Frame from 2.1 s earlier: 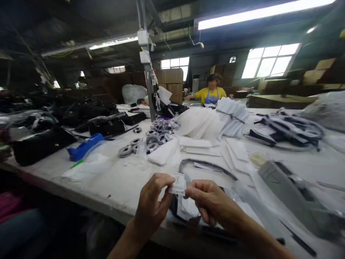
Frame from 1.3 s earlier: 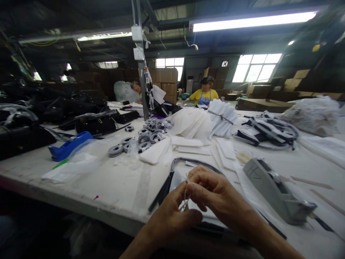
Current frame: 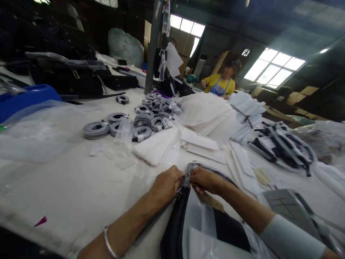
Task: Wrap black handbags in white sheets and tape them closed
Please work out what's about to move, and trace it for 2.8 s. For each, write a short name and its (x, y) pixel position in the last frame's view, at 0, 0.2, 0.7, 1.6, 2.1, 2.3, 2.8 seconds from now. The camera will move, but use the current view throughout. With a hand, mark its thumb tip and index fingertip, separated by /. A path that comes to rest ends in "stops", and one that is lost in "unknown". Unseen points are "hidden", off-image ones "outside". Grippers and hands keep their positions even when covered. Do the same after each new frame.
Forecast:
paper hang tag with string: (211, 201) (211, 197) (210, 189) (180, 174) (182, 173) (179, 171) (176, 170)
left hand: (180, 179)/(186, 179) (182, 178)/(185, 178) (182, 173)/(180, 177) (180, 158)/(182, 162) (178, 168)/(184, 163) (178, 165)/(176, 168) (175, 163)/(168, 170)
right hand: (183, 182)/(189, 187) (184, 181)/(186, 185) (195, 184)/(192, 172) (180, 177)/(183, 175) (181, 170)/(183, 171) (181, 168)/(181, 168) (175, 167)/(176, 171)

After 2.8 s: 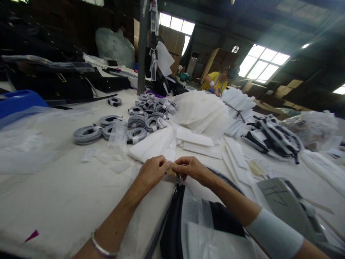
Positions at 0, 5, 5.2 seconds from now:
paper hang tag with string: (172, 170) (163, 178) (163, 178)
black handbag wrapped in white sheets: (208, 226) (215, 221) (219, 228)
coiled strap in plastic wrap: hidden (206, 143) (245, 177)
left hand: (172, 163)/(165, 170) (201, 131)/(201, 140) (226, 156)/(234, 166)
right hand: (171, 167)/(173, 170) (303, 243)/(297, 230) (244, 205)/(256, 183)

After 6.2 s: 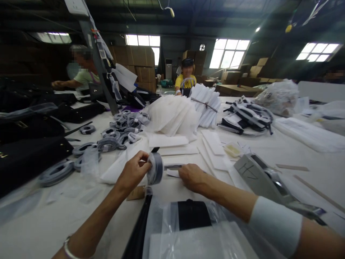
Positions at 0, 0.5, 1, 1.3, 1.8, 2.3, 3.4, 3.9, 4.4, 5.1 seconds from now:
black handbag wrapped in white sheets: (191, 229) (191, 229) (191, 229) (191, 229) (191, 229) (191, 229) (191, 218) stops
coiled strap in plastic wrap: (154, 168) (171, 180) (174, 178) (173, 175) (167, 176) (167, 174) (170, 174) (167, 175) (169, 172) (172, 173)
brown cardboard strip: hidden (203, 167) (211, 172) (189, 164) (183, 160) (180, 172) (177, 174) (176, 176) hidden hidden
left hand: (152, 164)/(151, 161) (164, 174)/(166, 170) (172, 171)/(172, 159) (173, 170)/(175, 166) (164, 169)/(164, 165) (163, 168)/(164, 165) (167, 168)/(168, 162) (172, 156)/(172, 164) (171, 158)/(168, 159) (171, 153)/(174, 156)
right hand: (186, 180)/(182, 180) (202, 165)/(198, 160) (200, 170)/(198, 164) (184, 163)/(184, 162) (177, 167)/(177, 167) (173, 173)/(174, 174) (174, 168)/(171, 167) (174, 166)/(166, 160) (175, 167)/(172, 167) (175, 158)/(173, 160)

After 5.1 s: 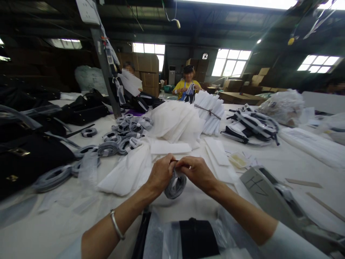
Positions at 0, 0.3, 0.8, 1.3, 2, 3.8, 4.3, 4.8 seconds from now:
black handbag wrapped in white sheets: (196, 240) (199, 246) (200, 251) (198, 248) (198, 246) (215, 258) outside outside
piece of clear tape: hidden hidden hidden hidden hidden (310, 211) (337, 214) outside
left hand: (175, 162)/(177, 165) (176, 165)/(177, 169) (178, 186)/(178, 183) (178, 186)/(176, 181) (178, 186)/(176, 178) (176, 172)/(173, 173) (179, 174)/(174, 174) (182, 181)/(177, 179)
right hand: (179, 168)/(176, 170) (177, 173)/(181, 168) (183, 180)/(180, 182) (182, 183)/(178, 180) (183, 179)/(175, 179) (321, 215)/(322, 227) outside/(343, 231) outside/(342, 255)

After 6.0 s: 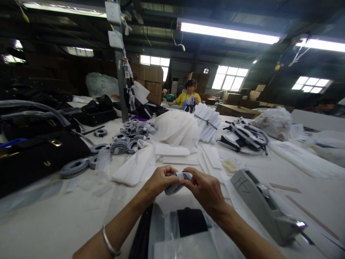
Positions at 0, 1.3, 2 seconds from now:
black handbag wrapped in white sheets: (189, 232) (189, 247) (192, 246)
left hand: (180, 179)/(179, 176) (171, 175)/(173, 172) (152, 208)/(145, 198)
right hand: (181, 180)/(184, 174) (174, 176)/(176, 173) outside

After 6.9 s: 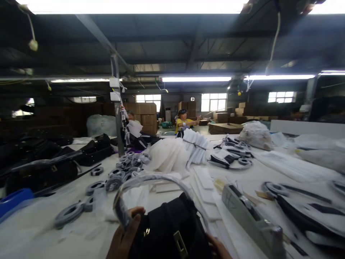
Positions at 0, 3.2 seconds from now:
black handbag with gold clasp: (168, 230) (172, 242)

